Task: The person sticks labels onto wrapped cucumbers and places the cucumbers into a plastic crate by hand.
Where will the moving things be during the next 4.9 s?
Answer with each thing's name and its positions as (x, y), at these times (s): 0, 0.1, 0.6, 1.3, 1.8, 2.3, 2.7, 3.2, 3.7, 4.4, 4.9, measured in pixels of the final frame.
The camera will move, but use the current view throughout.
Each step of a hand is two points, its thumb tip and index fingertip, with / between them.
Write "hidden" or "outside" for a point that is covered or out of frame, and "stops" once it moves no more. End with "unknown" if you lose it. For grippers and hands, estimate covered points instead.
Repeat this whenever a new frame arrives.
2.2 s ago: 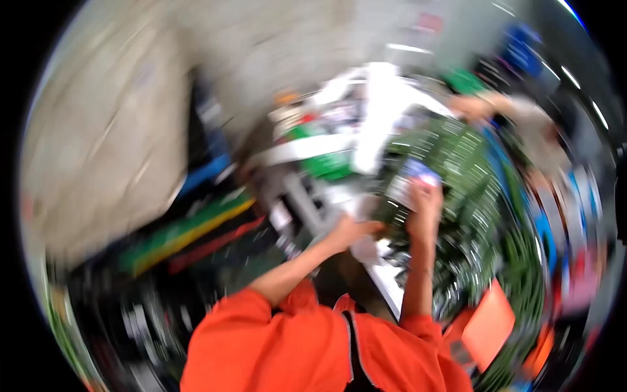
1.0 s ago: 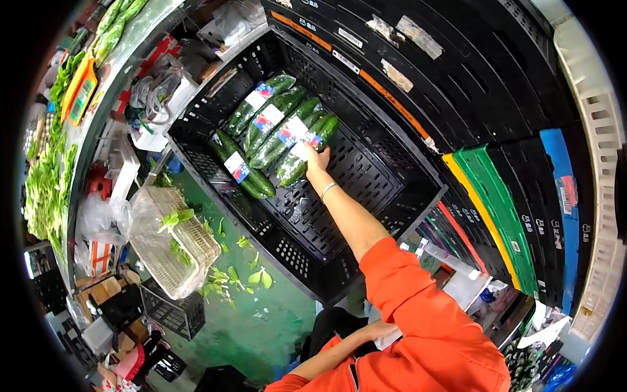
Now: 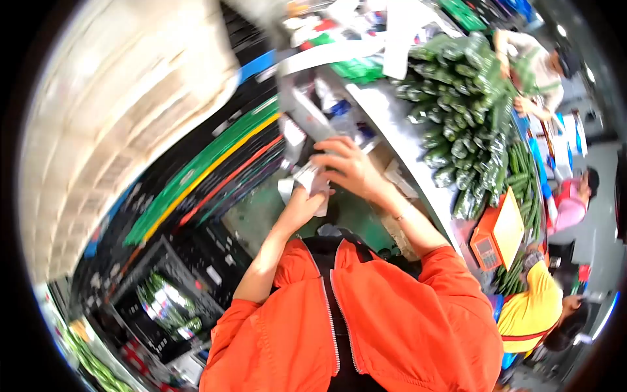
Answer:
wrapped cucumber pack: hidden hidden (459, 52) (459, 52) (459, 52) (458, 54) (457, 54) (466, 51) (452, 65) (180, 300) (181, 288)
white label backing strip: (310, 184) (341, 172) (411, 161) (432, 84) (455, 55) (460, 54) (461, 52) (466, 58) (413, 117) (279, 267) (271, 279)
blue, red and white label: hidden hidden hidden (504, 70) (504, 53) (487, 49) (482, 50) (491, 49) (467, 68) (176, 300) (181, 288)
left hand: (321, 191)/(324, 170) (352, 174)/(355, 165) (415, 165)/(421, 166) (447, 76)/(444, 70) (482, 62)/(464, 52) (481, 58)/(468, 54) (482, 59)/(469, 54) (482, 55)/(474, 53) (437, 118)/(423, 93) (276, 260)/(282, 248) (261, 273)/(265, 261)
right hand: (327, 174)/(318, 159) (360, 166)/(358, 155) (442, 146)/(439, 143) (518, 85)/(513, 77) (512, 55)/(507, 42) (492, 49)/(485, 34) (487, 53)/(480, 36) (496, 43)/(511, 42) (462, 64)/(456, 56) (174, 304)/(171, 298) (179, 290)/(176, 286)

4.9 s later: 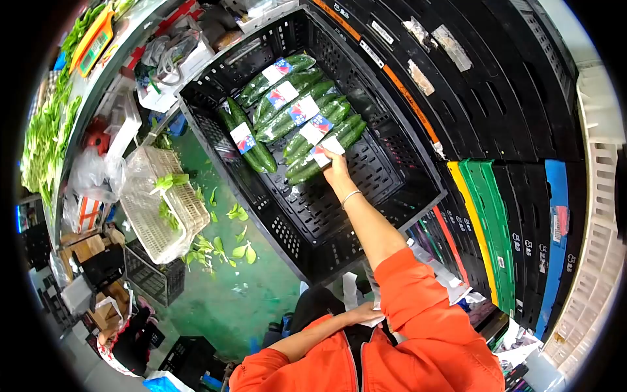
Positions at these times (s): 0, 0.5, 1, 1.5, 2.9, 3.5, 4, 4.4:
white label backing strip: (372, 316) (364, 313) (357, 308) (409, 322) (467, 389) outside outside outside
blue, red and white label: hidden hidden hidden hidden (475, 391) outside outside outside
left hand: (385, 312)/(390, 308) (382, 311)/(389, 304) (378, 312)/(380, 307) (418, 321)/(426, 310) (464, 387)/(463, 388) (459, 391)/outside outside outside
right hand: (323, 148)/(326, 140) (326, 148)/(344, 148) (330, 153)/(342, 152) (462, 284)/(466, 275) outside outside outside outside

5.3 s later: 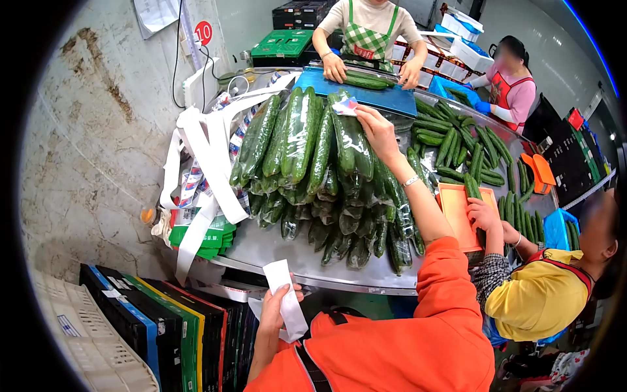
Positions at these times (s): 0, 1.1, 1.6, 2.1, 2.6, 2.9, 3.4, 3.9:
wrapped cucumber pack: (351, 135) (327, 109) (178, 362) outside outside outside outside hidden
white label backing strip: (284, 292) (279, 323) (260, 370) outside outside outside (233, 384) (264, 335)
blue, red and white label: (346, 106) hidden hidden outside outside outside hidden hidden
left hand: (287, 286)/(290, 275) (279, 316)/(283, 309) (257, 370)/(261, 363) outside outside outside (224, 385)/(222, 373) (272, 334)/(274, 323)
right hand: (361, 118)/(359, 111) (330, 125)/(327, 117) (195, 384)/(151, 371) outside outside outside (238, 384)/(238, 382) (281, 332)/(274, 322)

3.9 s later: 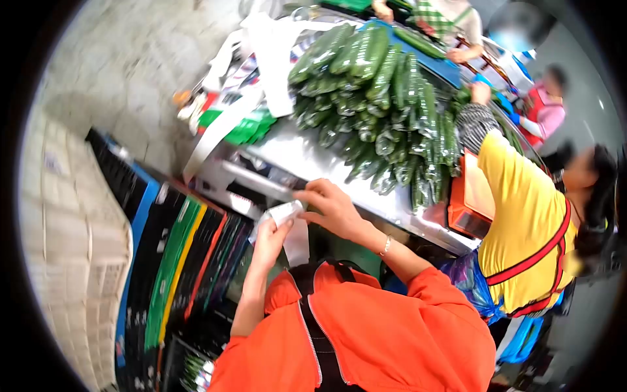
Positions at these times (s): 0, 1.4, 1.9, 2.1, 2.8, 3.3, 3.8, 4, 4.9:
wrapped cucumber pack: (370, 53) (370, 53) (370, 53) (370, 53) (370, 53) (369, 49) (361, 55) (361, 42) (222, 391)
white label backing strip: (282, 218) (310, 159) (294, 177) (300, 180) (306, 180) (310, 179) (304, 193) (295, 221) (256, 331)
blue, red and white label: (284, 212) (323, 113) (378, 31) (376, 31) (376, 37) (376, 31) hidden hidden outside
left hand: (290, 221)/(294, 211) (304, 173)/(316, 160) (302, 180)/(307, 169) (308, 181)/(310, 171) (316, 179)/(315, 172) (318, 178)/(319, 171) (313, 195)/(315, 186) (302, 214)/(302, 203) (255, 332)/(253, 323)
right hand: (305, 215)/(303, 199) (339, 97)/(335, 99) (385, 26)/(379, 19) (378, 27)/(370, 22) (373, 35)/(367, 27) (366, 40)/(371, 27) (352, 39)/(379, 34) (359, 34)/(367, 35) outside

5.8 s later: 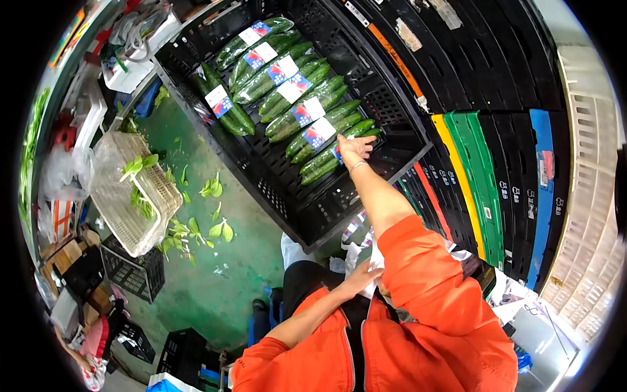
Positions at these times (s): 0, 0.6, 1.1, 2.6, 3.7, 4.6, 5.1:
white label backing strip: (372, 272) (421, 253) (465, 322) (480, 358) (478, 357) (479, 353) (473, 341)
left hand: (383, 270)/(385, 260) (426, 251)/(426, 255) (469, 324)/(470, 320) (479, 366)/(480, 359) (474, 368)/(476, 362) (476, 363)/(478, 357) (474, 347)/(475, 342)
right hand: (338, 137)/(377, 139) (427, 255)/(424, 252) (462, 329)/(468, 328) (484, 381)/(485, 382) (484, 370)/(481, 371) (483, 372)/(479, 372) (489, 358)/(480, 369)

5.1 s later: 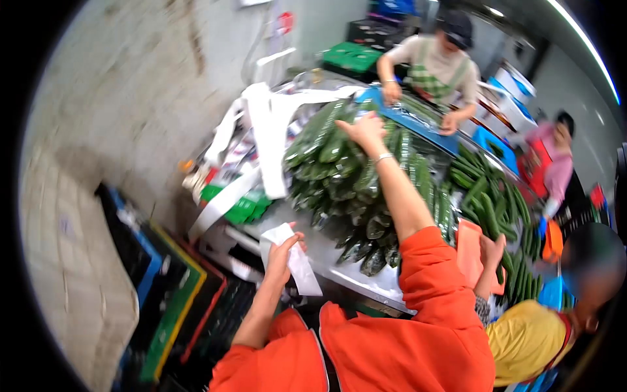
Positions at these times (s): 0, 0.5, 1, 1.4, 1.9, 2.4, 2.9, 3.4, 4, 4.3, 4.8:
wrapped cucumber pack: (361, 127) (326, 159) outside outside outside outside stops
white label backing strip: (285, 249) (269, 303) (254, 362) outside outside (244, 384) (230, 384) stops
left hand: (297, 236)/(295, 225) (279, 303)/(280, 292) (247, 356)/(252, 350) (236, 381)/(239, 377) (228, 385)/(232, 380) (226, 378)/(231, 374) (222, 384)/(227, 379) (219, 388)/(224, 387) (222, 386)/(226, 386) stops
right hand: (341, 122)/(375, 114) (289, 174)/(301, 119) outside outside outside outside outside outside outside stops

